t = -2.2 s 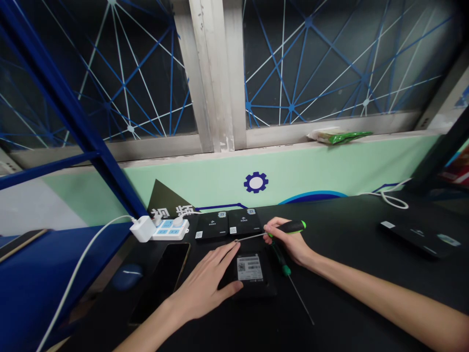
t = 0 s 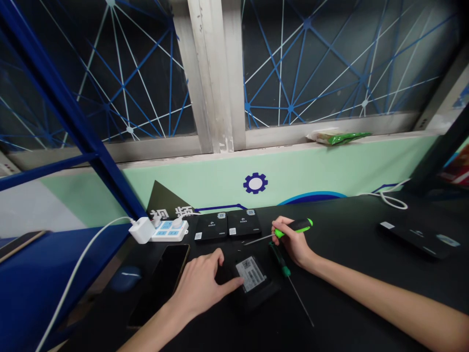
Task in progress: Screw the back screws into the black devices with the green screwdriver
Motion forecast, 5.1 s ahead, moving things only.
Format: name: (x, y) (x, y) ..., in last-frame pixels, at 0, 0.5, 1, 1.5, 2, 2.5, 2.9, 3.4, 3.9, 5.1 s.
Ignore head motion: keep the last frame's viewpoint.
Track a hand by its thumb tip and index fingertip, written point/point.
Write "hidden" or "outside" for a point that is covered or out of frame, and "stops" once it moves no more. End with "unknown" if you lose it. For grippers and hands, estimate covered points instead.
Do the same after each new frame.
black device with white label: (251, 275) (250, 276) (247, 277) (246, 266) (244, 264) (242, 259) (244, 263) (248, 281) stops
left hand: (241, 277)/(223, 270) (239, 310)/(234, 248) (239, 319)/(235, 253) (236, 304)/(228, 240) (238, 302)/(228, 240) (237, 292)/(226, 236) (238, 301)/(229, 239) (239, 325)/(235, 255) (237, 322)/(236, 252) (235, 271)/(231, 257)

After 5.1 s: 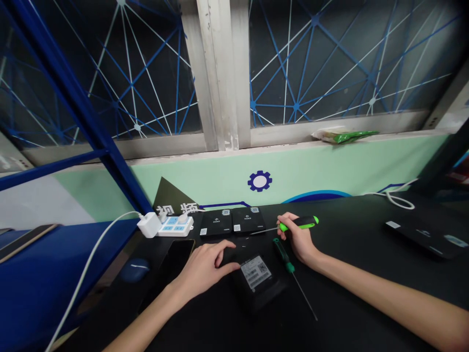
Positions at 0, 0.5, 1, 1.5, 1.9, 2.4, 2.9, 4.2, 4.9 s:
lime green and black screwdriver: (289, 226) (289, 226) (289, 226) (289, 225) (292, 221) (286, 223) (258, 218) (267, 229) (267, 229)
left hand: (240, 264)/(235, 252) (247, 278)/(224, 274) (238, 260)/(235, 256) (242, 271)/(244, 252) (245, 297)/(248, 247) (248, 295)/(245, 243) (248, 296)/(244, 244) unknown
right hand: (278, 216)/(280, 225) (278, 217)/(280, 226) (278, 217)/(280, 226) (278, 216)/(280, 226) (278, 212)/(284, 222) (270, 219)/(283, 229) (247, 224)/(257, 231) (259, 240)/(262, 245) (260, 241)/(260, 246)

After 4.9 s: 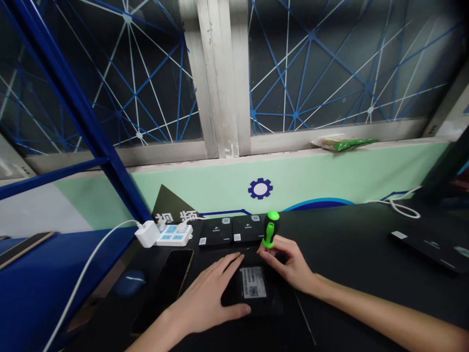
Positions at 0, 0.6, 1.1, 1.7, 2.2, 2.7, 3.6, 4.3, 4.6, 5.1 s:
right hand: (262, 253)/(261, 258) (264, 250)/(260, 256) (259, 255)/(264, 254) (262, 251)/(258, 258) (260, 253)/(258, 253) (265, 246)/(258, 248) (260, 251)/(265, 255) (262, 249)/(258, 255) (260, 254)/(267, 251) (261, 252)/(267, 250)

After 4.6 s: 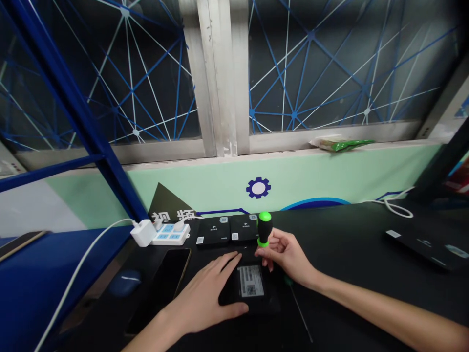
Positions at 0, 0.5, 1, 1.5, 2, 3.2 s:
lime green and black screwdriver: (263, 241) (265, 239) (265, 239) (282, 230) (293, 248) (288, 229)
left hand: (244, 311)/(242, 256) (244, 311)/(243, 256) (243, 310)/(243, 256) (244, 311)/(242, 256) (245, 311)/(243, 256) (244, 299)/(232, 255)
right hand: (258, 253)/(265, 250) (259, 251)/(265, 250) (258, 253)/(266, 251) (270, 236)/(267, 247) (270, 233)/(268, 254) (279, 207)/(280, 223)

